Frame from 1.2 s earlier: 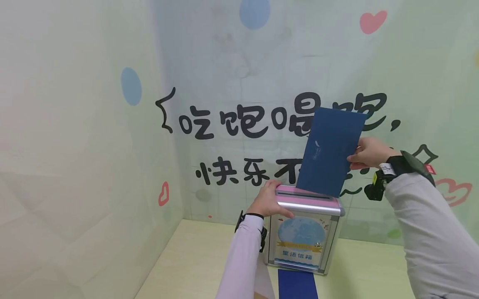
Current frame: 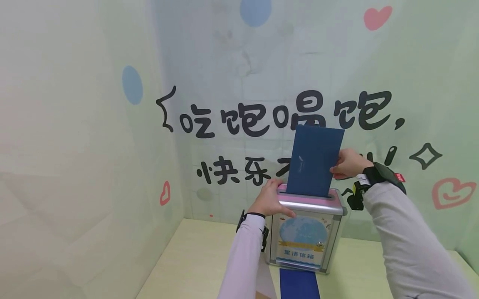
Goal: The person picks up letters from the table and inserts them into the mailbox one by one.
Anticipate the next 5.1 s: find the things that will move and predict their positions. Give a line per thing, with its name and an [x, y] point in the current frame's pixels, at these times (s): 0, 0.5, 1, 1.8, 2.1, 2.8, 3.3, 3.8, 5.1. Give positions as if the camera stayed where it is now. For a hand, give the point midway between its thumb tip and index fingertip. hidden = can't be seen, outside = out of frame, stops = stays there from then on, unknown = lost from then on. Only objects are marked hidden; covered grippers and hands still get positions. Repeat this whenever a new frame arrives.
dark blue envelope with silver lettering: [314, 167] [310, 178] hidden hidden hidden hidden hidden hidden hidden
left hand: [285, 195] [285, 195] [285, 195] [284, 195] [285, 194] [285, 195] [284, 194] [264, 180] [249, 241]
right hand: [323, 165] [322, 183] unknown

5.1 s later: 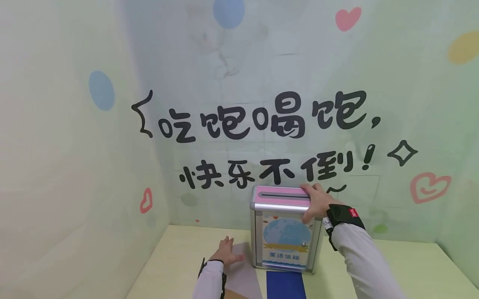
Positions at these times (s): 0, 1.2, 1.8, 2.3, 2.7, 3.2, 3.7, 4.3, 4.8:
gray envelope: [242, 273] [242, 272] [241, 274] [239, 276] [231, 273] [221, 264] [213, 247] [204, 223] [203, 206]
left hand: [235, 244] [231, 256] [230, 259] [224, 259] [211, 250] [202, 233] [197, 218] [185, 212] [181, 210]

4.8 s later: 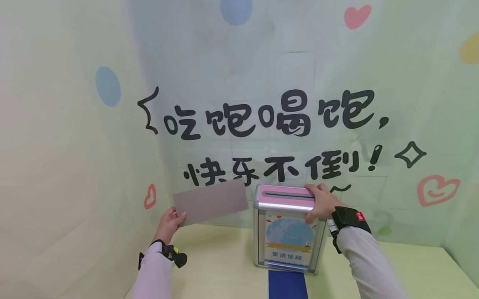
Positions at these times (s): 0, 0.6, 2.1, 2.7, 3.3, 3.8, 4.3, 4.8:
gray envelope: [211, 203] [207, 180] [235, 154] [254, 167] [255, 162] [267, 167] [279, 174] [285, 179]
left hand: [185, 207] [195, 202] [203, 165] [217, 160] [221, 150] [237, 147] [256, 150] [272, 164]

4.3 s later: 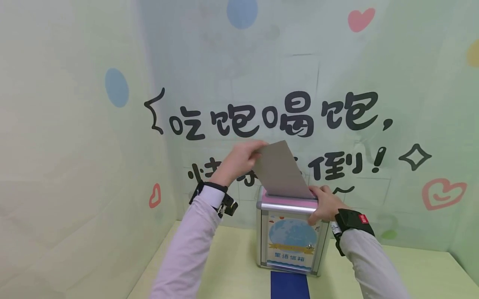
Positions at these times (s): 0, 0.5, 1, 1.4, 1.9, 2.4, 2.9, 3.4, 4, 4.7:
gray envelope: [283, 174] [288, 180] [294, 185] [292, 178] [302, 185] [300, 184] [291, 183] [291, 182] [294, 166] [299, 181]
left hand: [260, 150] [275, 164] [284, 173] [282, 161] [290, 171] [288, 171] [275, 169] [271, 182] [270, 152] [277, 176]

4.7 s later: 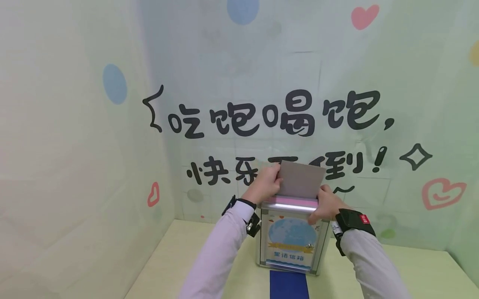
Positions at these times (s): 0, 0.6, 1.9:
left hand: [277, 176] [277, 175] [274, 196]

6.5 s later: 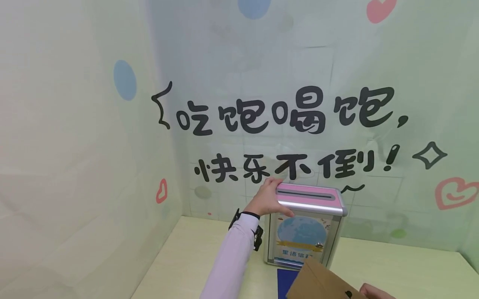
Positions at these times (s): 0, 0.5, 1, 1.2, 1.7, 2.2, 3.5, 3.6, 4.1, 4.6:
brown kraft envelope: hidden hidden hidden [357, 247] [356, 195] [346, 168] [321, 154] [319, 157] [312, 165] [300, 171]

